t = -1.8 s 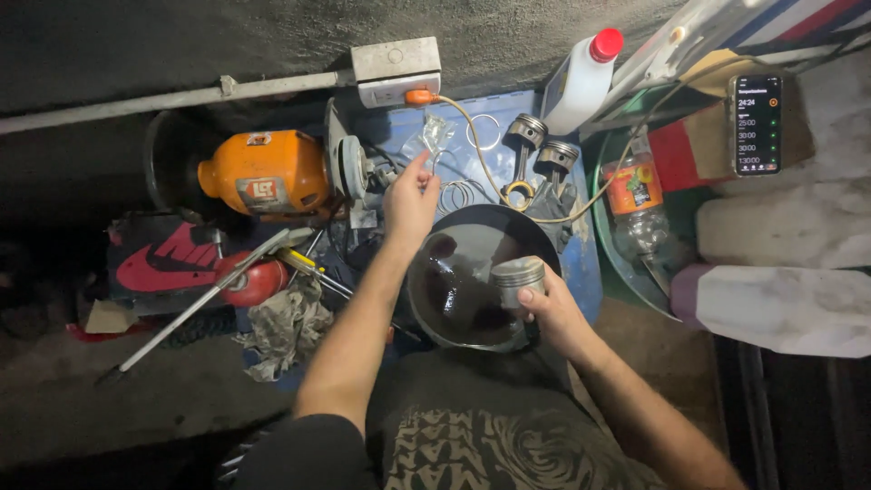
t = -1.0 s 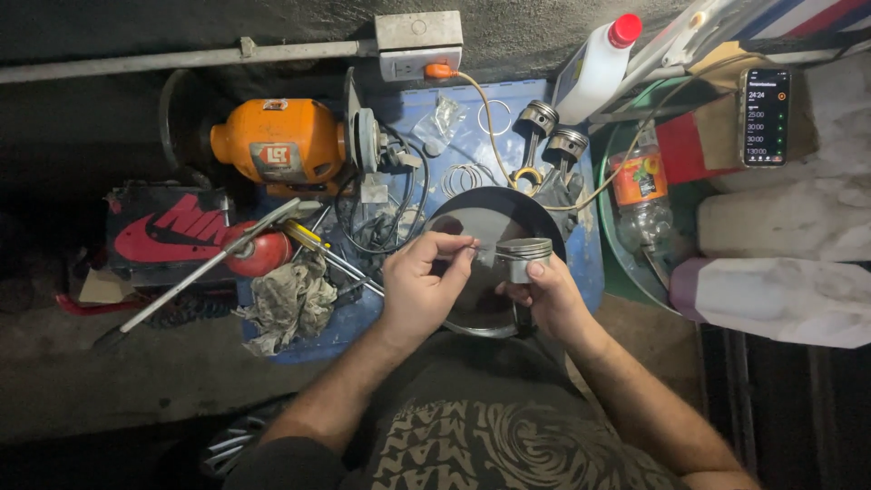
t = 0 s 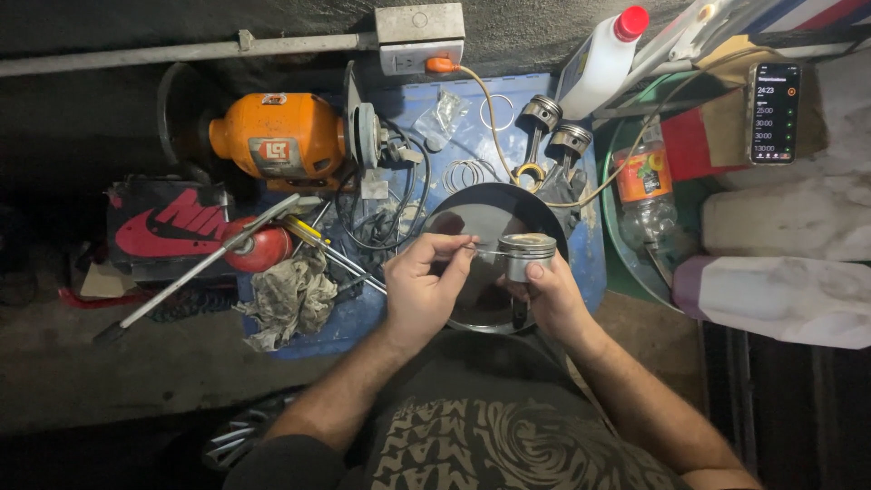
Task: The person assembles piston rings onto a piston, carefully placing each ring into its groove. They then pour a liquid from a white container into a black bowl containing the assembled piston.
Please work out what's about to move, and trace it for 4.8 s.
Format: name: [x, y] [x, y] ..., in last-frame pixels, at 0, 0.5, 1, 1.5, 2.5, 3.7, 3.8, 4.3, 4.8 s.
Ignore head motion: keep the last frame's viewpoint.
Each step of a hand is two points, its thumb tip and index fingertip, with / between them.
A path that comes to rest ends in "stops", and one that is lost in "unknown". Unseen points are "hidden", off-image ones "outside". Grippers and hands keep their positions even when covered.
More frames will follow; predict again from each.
silver piston with connecting rod: [527, 256] [526, 255] [535, 253] [518, 261] [516, 269] [530, 269] [524, 265] [542, 276] [537, 276]
thin metal piston ring: [495, 252] [495, 255] [504, 275] [491, 301] [491, 324] [524, 337] [517, 321] [486, 122] [494, 122]
left hand: [466, 245]/[468, 237] [467, 245]/[469, 237] [485, 275]/[488, 267] [482, 293]/[482, 283] [489, 297]/[496, 289] [510, 314]/[509, 298] [501, 297]/[502, 287] [472, 151]/[471, 143] [459, 165]/[456, 158]
right hand: [527, 260]/[510, 253] [526, 262]/[509, 250] [522, 251]/[517, 244] [496, 284]/[497, 241] [496, 297]/[498, 249] [511, 294]/[513, 247] [504, 284]/[510, 243] [521, 291]/[526, 268] [519, 290]/[521, 270]

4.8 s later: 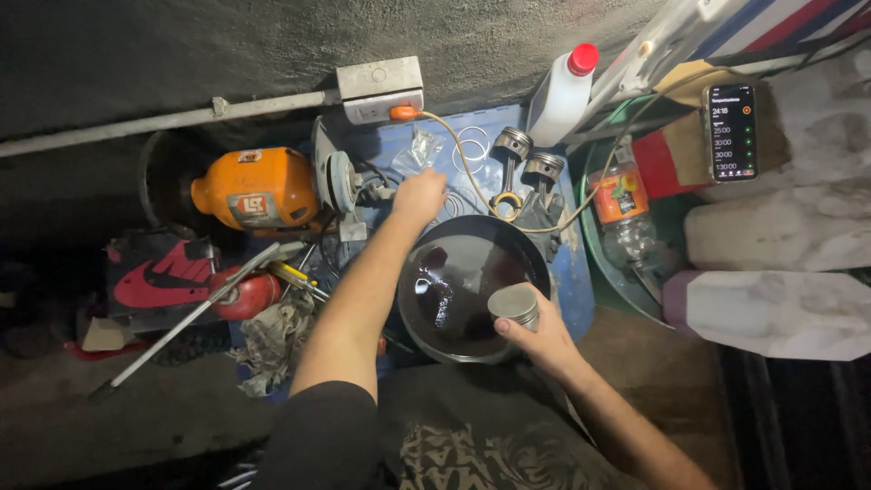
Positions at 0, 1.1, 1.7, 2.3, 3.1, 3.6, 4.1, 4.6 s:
silver piston with connecting rod: [514, 308] [510, 297] [511, 289] [498, 292] [493, 277] [487, 293] [486, 284] [530, 284]
thin dark piston ring: hidden [438, 198] [410, 177] [414, 197] [451, 251] [440, 272] [414, 256] [433, 261]
left hand: [441, 197]/[438, 190] [432, 189]/[428, 191] [405, 176]/[406, 165] [397, 192]/[400, 175] [428, 256]/[429, 242] [423, 261]/[432, 269] [390, 217]/[400, 224] [435, 261]/[435, 268]
right hand: [495, 323]/[500, 301] [490, 311]/[495, 292] [490, 301]/[493, 288] [482, 305]/[483, 287] [489, 294]/[462, 254] [470, 320]/[457, 271] [478, 305]/[459, 260] [524, 292]/[502, 259]

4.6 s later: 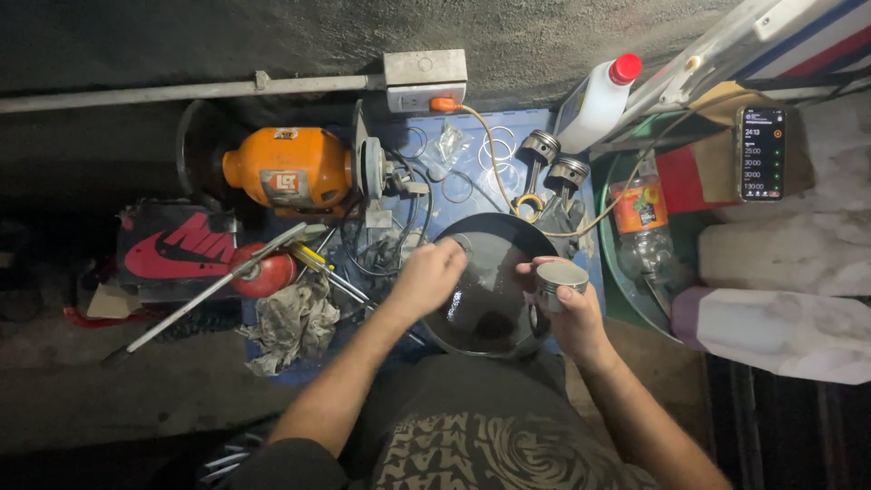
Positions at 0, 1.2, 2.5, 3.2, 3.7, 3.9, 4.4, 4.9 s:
silver piston with connecting rod: [561, 283] [542, 289] [540, 301] [501, 261] [480, 264] [478, 276] [480, 288] [480, 288]
thin dark piston ring: [460, 253] [518, 321] [508, 331] [452, 306] hidden hidden hidden hidden
left hand: [462, 254]/[460, 260] [521, 341]/[480, 348] [508, 343]/[502, 343] [447, 304]/[451, 300] [439, 300]/[439, 292] [434, 293]/[433, 287] [402, 293]/[399, 287] [398, 298]/[392, 292]
right hand: [557, 289]/[533, 257] [548, 314]/[528, 255] [523, 320]/[523, 261] [477, 272]/[500, 239] [471, 288]/[481, 246] [467, 300]/[476, 255] [466, 243]/[468, 235] [441, 266]/[448, 242]

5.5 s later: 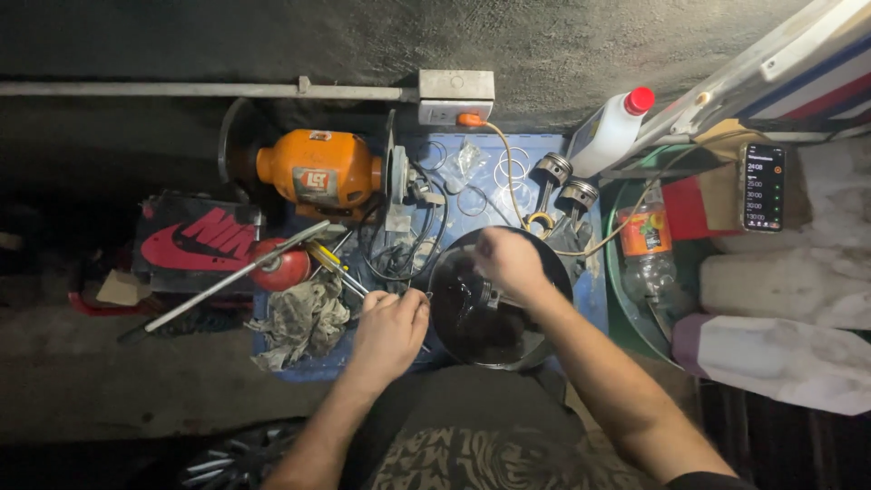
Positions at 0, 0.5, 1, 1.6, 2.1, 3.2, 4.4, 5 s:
thin dark piston ring: [426, 302] [439, 295] [455, 286] hidden hidden [478, 291] [525, 303] hidden
dirty gray rag: [302, 321] [302, 321] [317, 316] [361, 305] [382, 307] [320, 320] stops
left hand: [424, 306]/[424, 306] [434, 293]/[440, 290] [310, 321]/[295, 303] [355, 303]/[354, 291] [385, 312]/[368, 285] [458, 275]/[464, 276] [505, 294]/[520, 301] [546, 344]/[511, 348]
right hand: [474, 260]/[481, 255] [448, 297]/[445, 290] [456, 297]/[449, 287] [363, 320]/[352, 293] [387, 305]/[374, 277] [499, 300]/[492, 293] [548, 278]/[539, 310] [520, 273]/[530, 313]

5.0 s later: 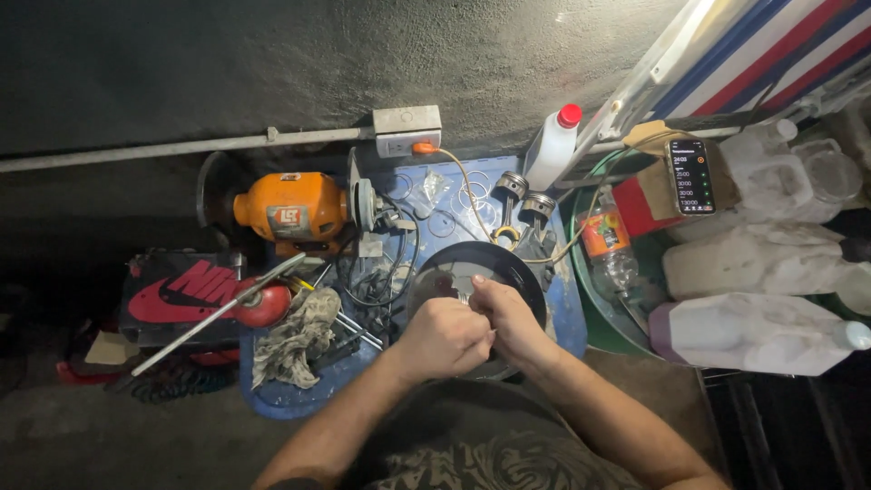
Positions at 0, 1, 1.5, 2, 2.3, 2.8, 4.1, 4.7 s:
silver piston with connecting rod: [468, 314] [468, 314] [468, 314] [468, 314] [468, 314] [468, 314] [462, 310] [474, 287]
thin dark piston ring: hidden [447, 307] [448, 309] [444, 302] hidden hidden [420, 310] [415, 300]
left hand: [500, 332]/[472, 343] [443, 294]/[445, 309] [446, 294]/[429, 320] [416, 249]/[414, 290] [444, 266]/[430, 294] [477, 305]/[450, 317] [421, 294]/[437, 315] [460, 311]/[444, 333]
right hand: [474, 274]/[488, 310] [467, 341]/[469, 321] [450, 359]/[470, 350] [459, 299]/[456, 319] [460, 292]/[444, 314] [461, 307]/[442, 331] [466, 342]/[468, 291] [454, 306]/[469, 282]

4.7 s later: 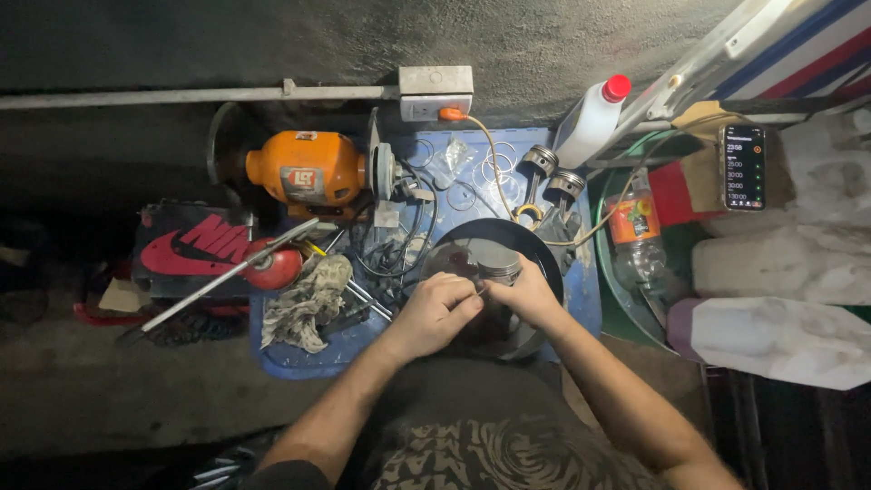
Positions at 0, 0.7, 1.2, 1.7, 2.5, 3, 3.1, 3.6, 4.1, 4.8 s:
silver piston with connecting rod: [498, 268] [503, 271] [508, 274] [514, 280] [519, 294] [523, 301] [523, 300] [524, 290] [524, 295] [535, 294]
thin dark piston ring: [436, 278] [431, 264] [430, 264] [435, 267] [446, 271] [448, 274] [447, 275] [451, 261] [458, 261] [442, 277]
left hand: [483, 294]/[464, 314] [504, 295]/[473, 315] [506, 305]/[472, 318] [512, 315]/[478, 327] [522, 328]/[483, 334] [525, 336]/[484, 344] [526, 337]/[483, 343] [523, 319]/[487, 325] [524, 326]/[488, 329] [525, 321]/[497, 332]
right hand: [474, 285]/[491, 260] [474, 300]/[495, 265] [486, 306]/[502, 254] [488, 315]/[505, 260] [532, 325]/[495, 276] [533, 334]/[497, 280] [534, 333]/[499, 280] [527, 319]/[506, 270] [527, 323]/[499, 283] [526, 313]/[514, 277]

